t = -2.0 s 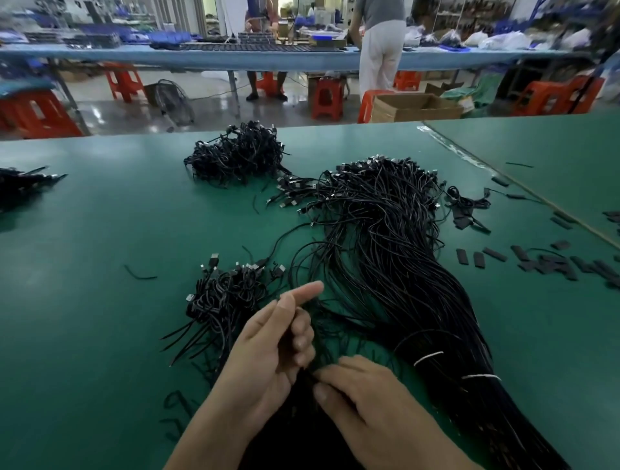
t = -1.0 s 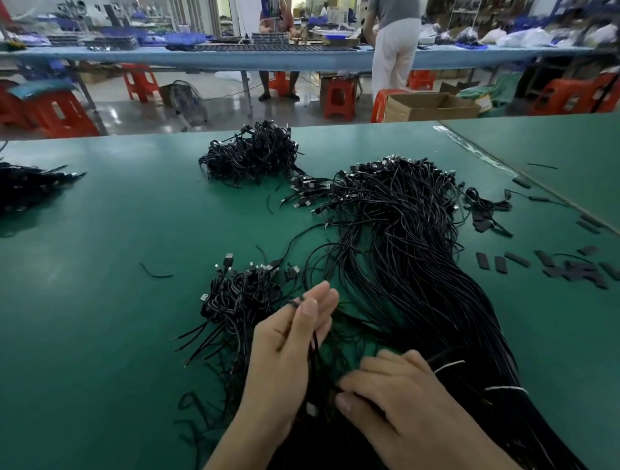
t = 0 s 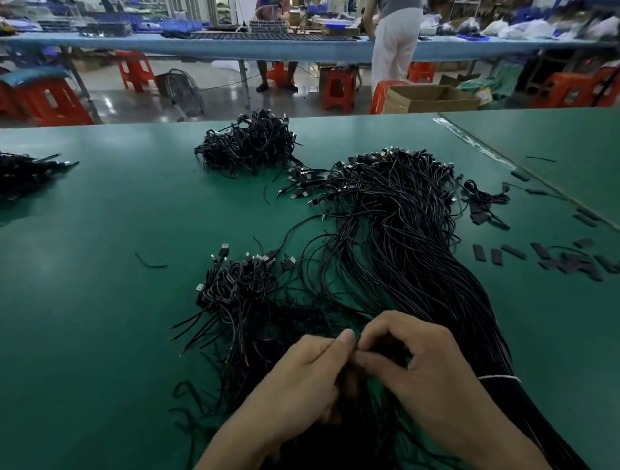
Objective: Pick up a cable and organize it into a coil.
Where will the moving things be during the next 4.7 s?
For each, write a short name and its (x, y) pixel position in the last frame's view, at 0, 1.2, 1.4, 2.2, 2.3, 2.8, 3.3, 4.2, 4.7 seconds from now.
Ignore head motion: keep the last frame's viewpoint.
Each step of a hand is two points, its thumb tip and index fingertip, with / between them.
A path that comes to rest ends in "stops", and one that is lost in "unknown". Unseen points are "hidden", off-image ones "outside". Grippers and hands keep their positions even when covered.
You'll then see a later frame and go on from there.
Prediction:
black USB cable: (344, 373) (287, 312) (290, 313) (295, 330) (304, 334) (319, 340) (303, 314) (312, 352) (315, 353)
black twist tie: hidden hidden hidden (375, 352) (372, 337) (326, 328) (313, 335) hidden hidden
left hand: (356, 326)/(351, 395) (286, 284)/(270, 343) (284, 282)/(268, 344) (282, 288)/(305, 358) (301, 294)/(313, 362) (313, 295)/(351, 317) (288, 277)/(322, 318) (325, 292)/(314, 353) (356, 390)/(330, 389)
right hand: (349, 358)/(356, 356) (335, 368)/(360, 369) (338, 389)/(357, 389) (378, 348)/(372, 358) (373, 334)/(369, 342) (328, 338)/(328, 329) (318, 341)/(313, 340) (312, 345)/(317, 345) (313, 340)/(313, 336)

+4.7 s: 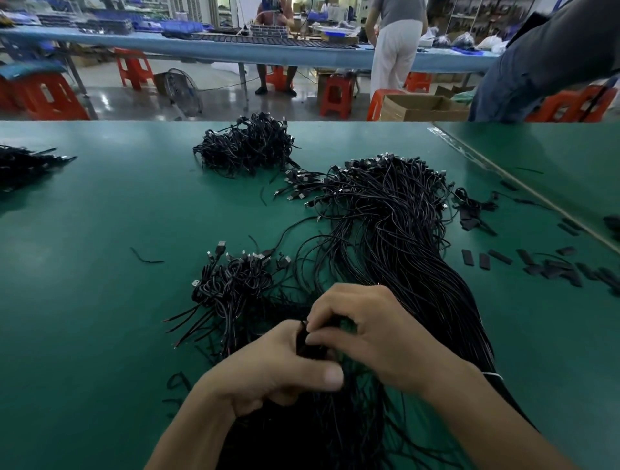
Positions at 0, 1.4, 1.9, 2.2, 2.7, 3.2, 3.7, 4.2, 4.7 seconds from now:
black USB cable: (308, 344) (309, 347) (311, 338) (306, 337) (298, 342) (308, 307) (305, 266) (303, 265) (302, 302)
black twist tie: hidden (322, 317) hidden hidden hidden hidden hidden (313, 283) (322, 283)
left hand: (346, 378)/(322, 380) (322, 318)/(343, 328) (320, 308)/(336, 311) (314, 309)/(333, 317) (302, 318)/(327, 322) (313, 303)/(321, 288) (301, 273)/(316, 258) (316, 286)/(288, 236) (309, 293)/(318, 287)
right hand: (307, 332)/(307, 328) (319, 312)/(316, 312) (315, 303)/(318, 305) (315, 321)/(304, 302) (308, 312)/(309, 311) (315, 297)/(313, 302) (311, 270)/(309, 280) (313, 275)/(309, 288) (322, 268)/(318, 279)

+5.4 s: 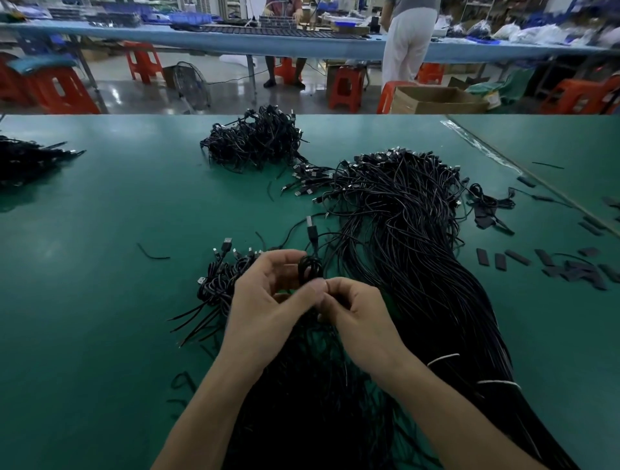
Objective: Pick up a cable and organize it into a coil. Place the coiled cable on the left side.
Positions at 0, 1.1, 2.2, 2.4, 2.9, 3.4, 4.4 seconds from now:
black USB cable: (310, 272) (216, 279) hidden hidden hidden hidden hidden
black USB cable: hidden hidden (305, 242) (338, 229) (340, 249) (347, 239) (356, 240)
left hand: (318, 283)/(310, 260) (231, 268)/(224, 264) (262, 194)/(305, 226) (324, 190)/(305, 239) (328, 256)/(325, 261) (342, 238)/(308, 259) (355, 244)/(323, 263)
right hand: (311, 291)/(305, 300) (380, 301)/(386, 290) (341, 237)/(383, 271) (394, 233)/(418, 263) (336, 254)/(327, 252) (417, 216)/(411, 258) (419, 226)/(407, 258)

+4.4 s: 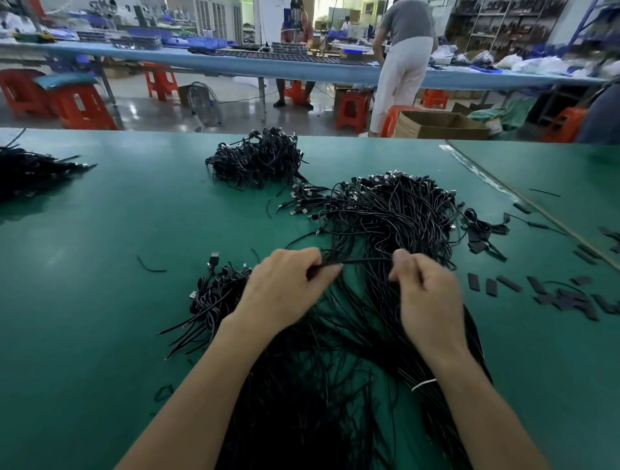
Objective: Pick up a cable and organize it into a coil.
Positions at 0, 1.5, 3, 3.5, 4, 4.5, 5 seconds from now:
black USB cable: (341, 262) (333, 306) (308, 302) (311, 319) (311, 316) (318, 317) (320, 321)
left hand: (341, 266)/(310, 282) (332, 295)/(345, 319) (312, 256)/(333, 252) (326, 284)/(342, 320) (325, 277)/(349, 306) (328, 289)/(357, 306) (331, 291)/(346, 312)
right hand: (401, 251)/(390, 282) (330, 294)/(342, 304) (312, 318)/(324, 340) (320, 312)/(326, 312) (337, 293)/(342, 292) (339, 281)/(342, 284) (335, 290)/(342, 293)

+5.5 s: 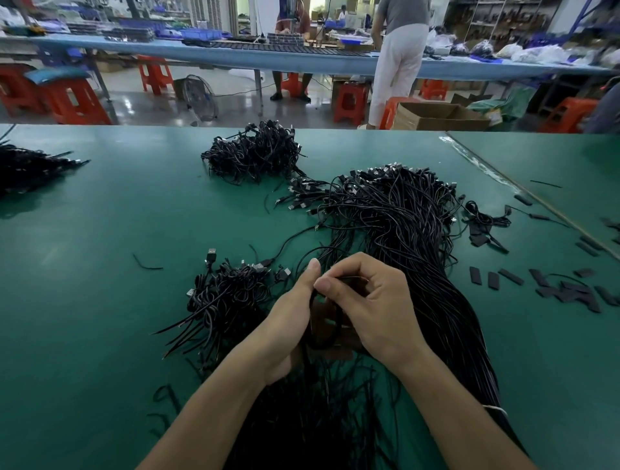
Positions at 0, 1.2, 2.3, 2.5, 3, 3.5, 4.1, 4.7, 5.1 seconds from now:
black USB cable: (315, 320) (277, 279) (318, 288) (321, 294) (313, 285) (308, 322) (323, 334) (328, 287) (330, 273)
black twist tie: hidden hidden (339, 278) (369, 259) (294, 283) (306, 302) hidden hidden hidden
left hand: (320, 260)/(357, 291) (266, 256)/(277, 300) (305, 258)/(326, 309) (310, 268)/(340, 318) (306, 251)/(307, 307) (318, 268)/(310, 327) (359, 370)/(346, 354) (333, 266)/(342, 274) (318, 274)/(338, 259)
right hand: (316, 280)/(323, 281) (323, 366)/(323, 353) (345, 269)/(341, 274) (373, 252)/(369, 253) (318, 297)/(315, 308) (318, 300)/(310, 302) (317, 316)/(316, 317) (337, 268)/(329, 269) (333, 265)/(326, 276)

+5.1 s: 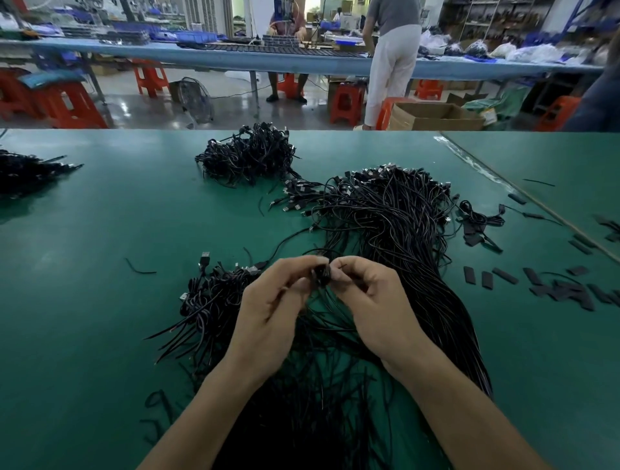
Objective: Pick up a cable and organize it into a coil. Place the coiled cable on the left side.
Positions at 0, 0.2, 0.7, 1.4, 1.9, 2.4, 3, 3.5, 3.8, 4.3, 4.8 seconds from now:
black USB cable: (321, 275) (310, 263) (305, 282) (317, 282) (303, 311) (310, 297) (227, 284) hidden hidden hidden hidden
black USB cable: hidden hidden hidden hidden hidden hidden hidden (347, 300) (299, 267) (310, 239) (316, 252)
black twist tie: hidden (317, 280) (320, 286) (324, 297) (323, 306) hidden hidden hidden hidden hidden hidden
left hand: (309, 277)/(328, 261) (316, 281)/(314, 277) (323, 289)/(311, 280) (328, 301)/(318, 259) (321, 302)/(326, 304) (313, 304)/(318, 298) (238, 284)/(218, 273) (314, 302)/(318, 270) (300, 256)/(304, 264) (250, 218)/(231, 239) (319, 253)/(316, 271)
right hand: (324, 268)/(317, 279) (318, 275)/(316, 283) (318, 282)/(316, 290) (319, 289)/(310, 301) (322, 292)/(318, 300) (317, 297)/(312, 309) (388, 306)/(389, 286) (344, 301)/(344, 317) (302, 268)/(299, 283) (404, 247)/(393, 261) (334, 239)/(322, 247)

